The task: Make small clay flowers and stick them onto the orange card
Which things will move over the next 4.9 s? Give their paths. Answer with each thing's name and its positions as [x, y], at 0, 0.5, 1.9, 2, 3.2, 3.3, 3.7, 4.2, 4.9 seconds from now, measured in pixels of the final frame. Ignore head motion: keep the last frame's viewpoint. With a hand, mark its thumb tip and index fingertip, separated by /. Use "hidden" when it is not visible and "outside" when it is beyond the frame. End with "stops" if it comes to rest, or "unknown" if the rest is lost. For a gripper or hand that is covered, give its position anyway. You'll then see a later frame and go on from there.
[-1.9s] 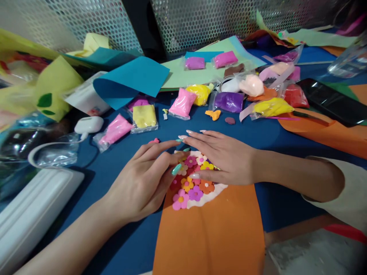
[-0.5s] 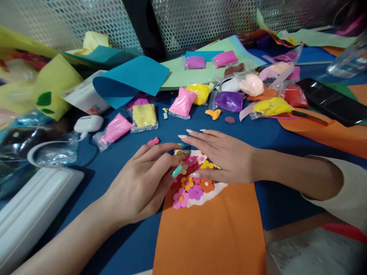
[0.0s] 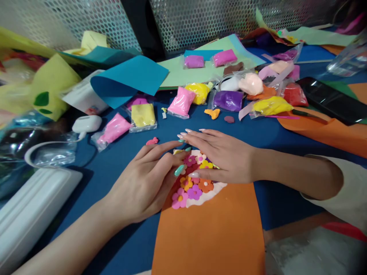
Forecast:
thin pale pink clay strip: hidden hidden [216, 139] [215, 137] [183, 164] [183, 163] [193, 154] [196, 151] [196, 150]
left hand: [173, 167]/[187, 160] [174, 169]/[189, 162] [177, 171]/[185, 165] [177, 172]/[183, 165] [188, 168]/[177, 176] [186, 165]/[179, 169] [182, 185]/[191, 180] [186, 195]/[198, 190] [188, 192]/[198, 190]
right hand: [191, 177]/[181, 138] [190, 176]/[181, 138] [217, 137]/[214, 138] [216, 134]/[211, 133] [174, 173]/[194, 165] [175, 171]/[192, 164] [191, 154]/[191, 148] [192, 153]/[196, 149] [192, 153]/[197, 149]

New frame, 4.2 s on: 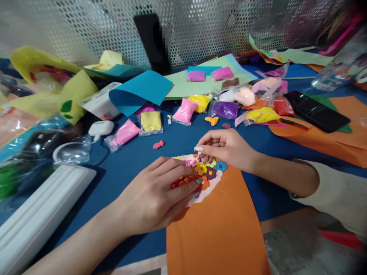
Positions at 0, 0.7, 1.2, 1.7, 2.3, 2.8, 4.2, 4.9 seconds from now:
thin pale pink clay strip: [197, 151] [197, 151] [198, 151] [197, 151] [198, 151] [198, 151] [198, 152] [192, 169]
left hand: [188, 189]/[199, 186] [190, 187]/[199, 185] [184, 182]/[197, 184] [197, 176]/[203, 178] [187, 184]/[201, 179] [192, 191]/[202, 183] [186, 201]/[211, 183] [186, 170]/[194, 166]
right hand: [194, 153]/[198, 150] [194, 153]/[198, 150] [196, 152]/[199, 151] [196, 151]/[198, 151] [196, 151]/[199, 150] [197, 149]/[198, 150] [199, 149]/[199, 152] [188, 182]/[186, 181]

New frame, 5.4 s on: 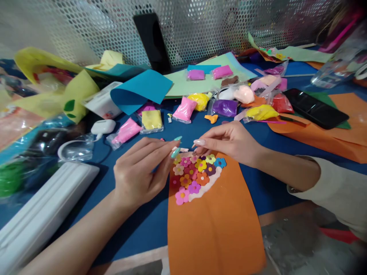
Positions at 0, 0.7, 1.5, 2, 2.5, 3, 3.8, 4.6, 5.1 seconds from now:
thin pale pink clay strip: [185, 150] [188, 163] [196, 143] [185, 168] [189, 160] [189, 155] [187, 156] [195, 145] [196, 144]
left hand: [170, 152]/[183, 146] [189, 165]/[189, 172] [165, 159]/[186, 157] [189, 169]/[187, 178] [185, 165]/[196, 166] [184, 163]/[188, 177] [179, 159]/[182, 166] [166, 140]/[152, 144] [158, 134]/[166, 133]
right hand: [194, 145]/[194, 150] [190, 161]/[189, 169] [197, 140]/[194, 144] [188, 167]/[184, 169] [189, 162]/[188, 169] [192, 153]/[191, 158] [190, 155]/[189, 160] [196, 143]/[198, 148] [199, 140]/[200, 145]

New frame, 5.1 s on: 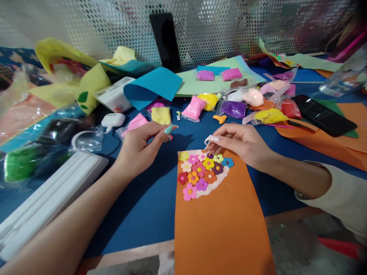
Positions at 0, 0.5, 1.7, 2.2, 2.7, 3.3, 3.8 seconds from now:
thin pale pink clay strip: [207, 142] [207, 143] [206, 150] [203, 160] [202, 159] [195, 169] [195, 188]
left hand: [170, 130]/[176, 130] [175, 136]/[171, 134] [171, 139]/[176, 136] [174, 160]/[184, 165] [169, 165]/[184, 162] [161, 191]/[182, 164] [169, 190]/[179, 165]
right hand: [210, 138]/[210, 144] [210, 140]/[210, 144] [213, 149]/[210, 154] [211, 158]/[207, 164] [210, 160]/[206, 166] [202, 166]/[191, 164] [199, 186]/[188, 158]

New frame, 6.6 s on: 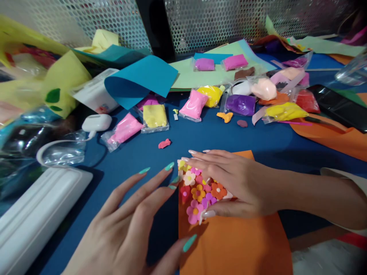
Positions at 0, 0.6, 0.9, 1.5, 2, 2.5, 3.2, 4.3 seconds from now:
left hand: [174, 234]/[171, 189] [196, 249]/[188, 183] [192, 250]/[181, 190] [192, 244]/[185, 196] [180, 260]/[175, 203] [180, 254]/[181, 193] [168, 245]/[174, 191] [156, 217]/[168, 184]
right hand: [209, 217]/[190, 168] [209, 214]/[191, 167] [209, 212]/[191, 167] stops

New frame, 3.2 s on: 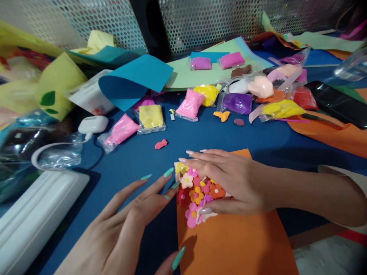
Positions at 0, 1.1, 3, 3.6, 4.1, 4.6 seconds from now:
orange card with clay flowers: [229, 218] [229, 218] [242, 221] [254, 212] [250, 205] [250, 205]
thin pale pink clay strip: [199, 213] [200, 214] [220, 152] [220, 148] [217, 152] [204, 181]
left hand: [165, 245]/[170, 192] [152, 218]/[164, 185] outside/[213, 266] [226, 190]/[213, 190] [188, 178]/[199, 186] [196, 180]/[207, 180]
right hand: [206, 211]/[186, 168] [206, 210]/[187, 168] [220, 140]/[222, 154] [218, 139]/[237, 159] [218, 149]/[229, 163] [210, 177]/[213, 189]

